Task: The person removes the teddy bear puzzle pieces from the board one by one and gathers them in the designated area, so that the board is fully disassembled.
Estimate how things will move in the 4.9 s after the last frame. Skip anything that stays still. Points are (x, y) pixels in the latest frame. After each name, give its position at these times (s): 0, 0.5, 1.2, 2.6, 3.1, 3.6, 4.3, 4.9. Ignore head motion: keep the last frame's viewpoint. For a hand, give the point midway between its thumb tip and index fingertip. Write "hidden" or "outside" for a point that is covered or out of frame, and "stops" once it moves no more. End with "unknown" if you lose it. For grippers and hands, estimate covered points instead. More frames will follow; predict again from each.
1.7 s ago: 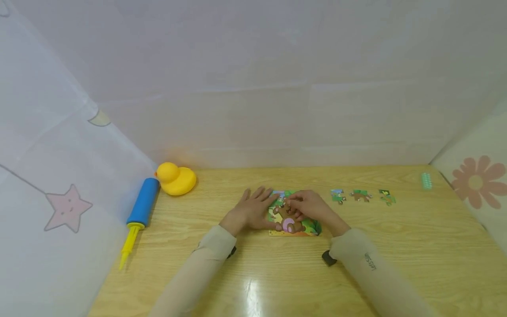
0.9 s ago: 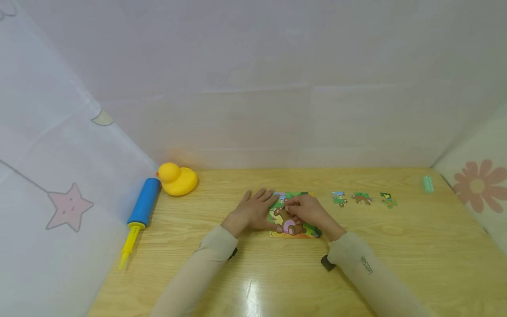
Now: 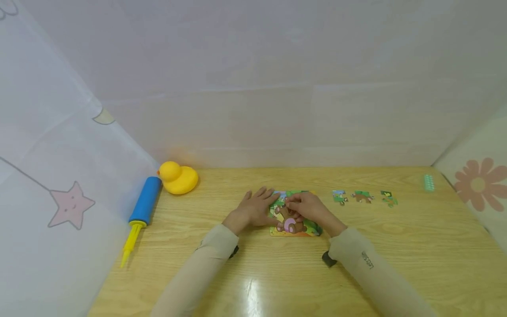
puzzle piece with bear's paw and pale yellow patch: (280, 211) (280, 212) (281, 211) (308, 205) (328, 204) (344, 208) (344, 214) (348, 215)
right hand: (279, 203) (280, 205) (280, 204) (303, 195) (325, 195) (340, 199) (345, 201) (350, 200)

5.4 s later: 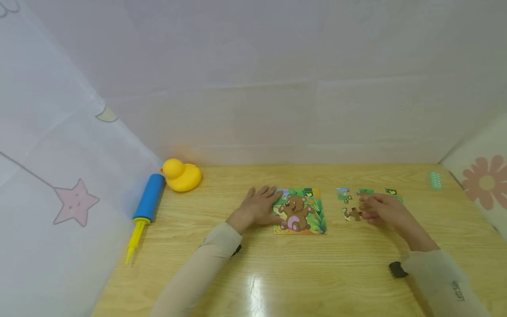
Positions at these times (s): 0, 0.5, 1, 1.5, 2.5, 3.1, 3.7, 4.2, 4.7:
brown puzzle piece with bear's chest: (298, 209) (298, 209) (298, 209) (298, 209) (298, 209) (298, 207) (300, 205) (317, 205) (347, 198)
right hand: (355, 197) (339, 194) (304, 196) (294, 203) (295, 203) (296, 203) (297, 200) (311, 195) (341, 191)

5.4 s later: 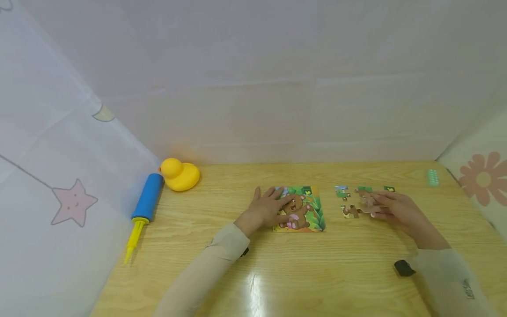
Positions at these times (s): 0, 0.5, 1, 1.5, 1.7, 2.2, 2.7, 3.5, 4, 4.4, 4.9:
right hand: (366, 194) (368, 201) (373, 200) (374, 197) (364, 195) (325, 197) (310, 198) stops

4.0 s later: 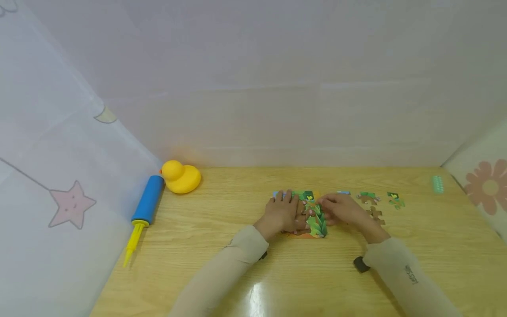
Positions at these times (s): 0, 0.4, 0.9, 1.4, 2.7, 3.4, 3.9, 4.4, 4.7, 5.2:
puzzle piece with bear's paw and green leaves: (314, 211) (313, 211) (313, 210) (315, 211) (377, 213) (399, 218) (401, 221) stops
right hand: (312, 203) (310, 205) (310, 204) (310, 201) (369, 202) (398, 209) (397, 211) (407, 209) (409, 211) (393, 203)

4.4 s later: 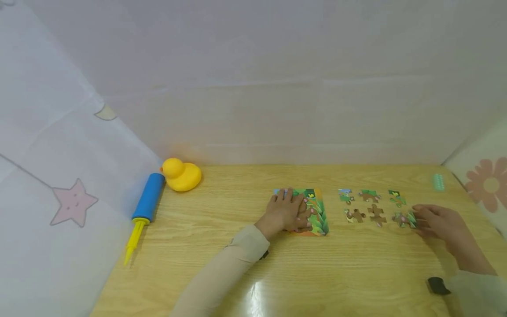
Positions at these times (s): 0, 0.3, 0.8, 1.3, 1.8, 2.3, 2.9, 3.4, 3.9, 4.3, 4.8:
puzzle piece with yellow star and bear's foot: hidden hidden hidden (287, 223) (287, 223) (287, 223) (287, 223) (287, 222) (287, 220) (288, 220) (314, 214)
right hand: (409, 207) (411, 209) (395, 201) (346, 188) (302, 201) (285, 219) (286, 220) (284, 215) (284, 217) (284, 216) (310, 206)

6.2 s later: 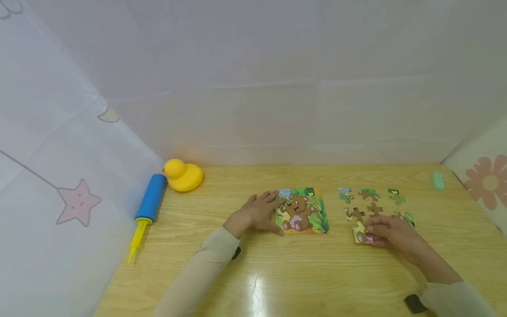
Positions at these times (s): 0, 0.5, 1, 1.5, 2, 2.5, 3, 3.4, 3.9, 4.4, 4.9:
right hand: (360, 227) (359, 225) (366, 223) (354, 214) (316, 210) (297, 213) (297, 213) (298, 212) (299, 213) (300, 216) (301, 212)

